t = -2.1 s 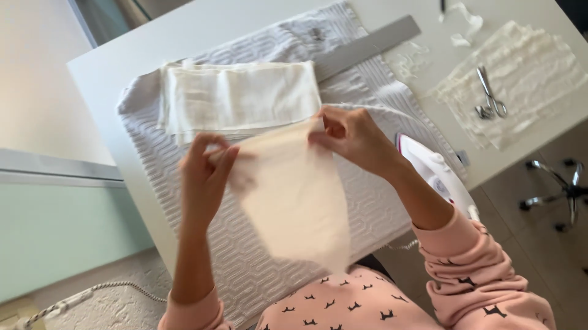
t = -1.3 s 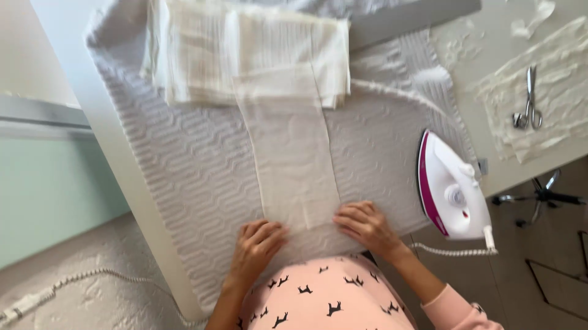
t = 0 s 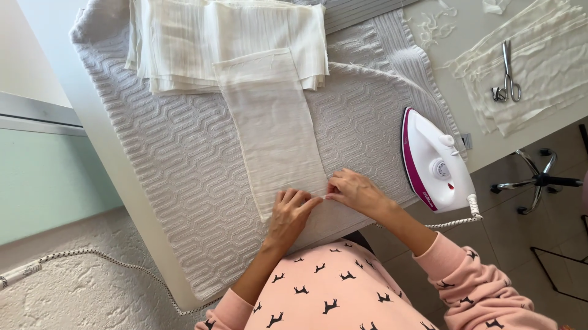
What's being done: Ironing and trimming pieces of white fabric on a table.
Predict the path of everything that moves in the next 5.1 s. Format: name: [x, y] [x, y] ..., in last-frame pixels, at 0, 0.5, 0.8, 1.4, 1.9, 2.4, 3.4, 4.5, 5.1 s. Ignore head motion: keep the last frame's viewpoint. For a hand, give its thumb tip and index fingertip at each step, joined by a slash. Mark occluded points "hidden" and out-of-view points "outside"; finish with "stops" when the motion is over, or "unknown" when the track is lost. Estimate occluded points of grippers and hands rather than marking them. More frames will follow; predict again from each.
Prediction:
white and magenta iron: [435, 165] [435, 165] [436, 163] [384, 198] [369, 197] [359, 199] [322, 210] [346, 199] [317, 208]
left hand: [314, 201]/[318, 201] [312, 200]/[324, 199] [308, 203]/[326, 196] [310, 202]/[318, 197] [269, 218]/[268, 216] [266, 215]/[260, 219] [224, 317]/[218, 307] [264, 220]/[259, 220] [242, 218]/[235, 214]
right hand: [329, 196]/[334, 194] [375, 174]/[375, 170] [434, 153]/[448, 153] [372, 216]/[389, 205] [358, 217]/[375, 204] [348, 220]/[365, 206] [303, 234]/[320, 216] [331, 223]/[347, 207] [298, 232]/[314, 219]

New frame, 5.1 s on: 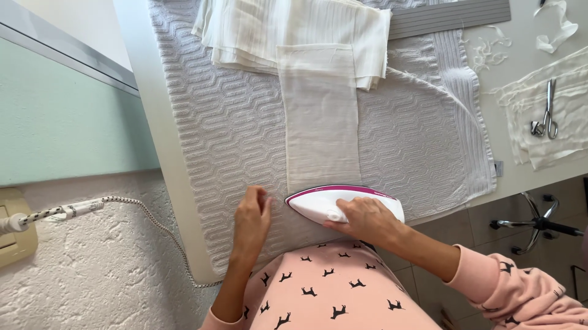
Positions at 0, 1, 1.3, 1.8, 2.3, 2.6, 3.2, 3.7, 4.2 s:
sheer white fabric rectangle: [320, 124] [320, 124] [320, 124] [321, 134] [292, 102] [282, 48] [300, 40] stops
white and magenta iron: [343, 206] [393, 205] [429, 188] [427, 181] [426, 175] stops
metal scissors: [548, 115] [548, 115] [548, 115] [548, 115] [548, 115] [548, 115] [535, 109] [572, 111] outside
wrinkled white fabric rectangle: [553, 117] [553, 117] [553, 117] [553, 117] [553, 117] [553, 117] [553, 117] [553, 117] outside
left hand: [272, 202]/[267, 197] [293, 204]/[283, 201] [304, 203]/[284, 202] [303, 205]/[296, 207] [227, 127]/[214, 122] outside [536, 100]/[535, 99] [519, 116]/[520, 102] [562, 114]/[583, 108]
right hand: [328, 225]/[344, 215] [387, 210]/[403, 198] [424, 181]/[439, 180] [293, 53]/[293, 39] [355, 21]/[360, 18] [379, 28]/[380, 29] [528, 114]/[539, 116] [557, 120]/[560, 120] outside

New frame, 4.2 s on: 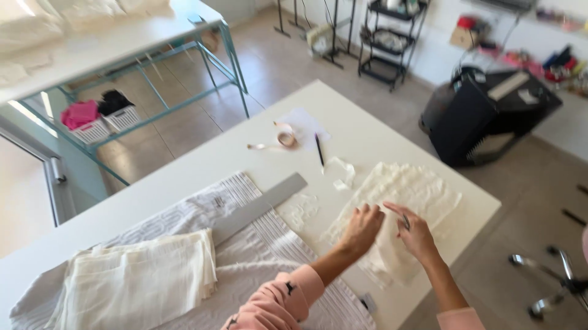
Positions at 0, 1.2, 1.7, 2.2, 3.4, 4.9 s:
metal scissors: [405, 223] [261, 328] [178, 295] outside outside [350, 267]
wrinkled white fabric rectangle: [404, 220] outside outside outside outside outside
left hand: [373, 227]/[379, 218] outside outside outside outside outside
right hand: [396, 221]/[384, 208] [255, 328]/[257, 329] [191, 303]/[199, 293] outside outside outside

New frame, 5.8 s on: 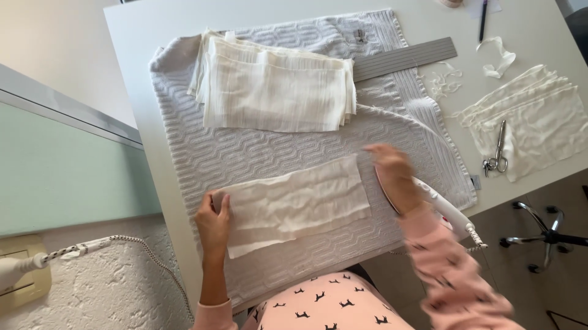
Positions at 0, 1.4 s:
white and magenta iron: [432, 206] [270, 192]
wrinkled white fabric rectangle: [294, 204] [274, 213]
left hand: [228, 196]/[221, 195] [196, 211]/[193, 201]
right hand: [374, 167]/[369, 153] [262, 197]/[271, 189]

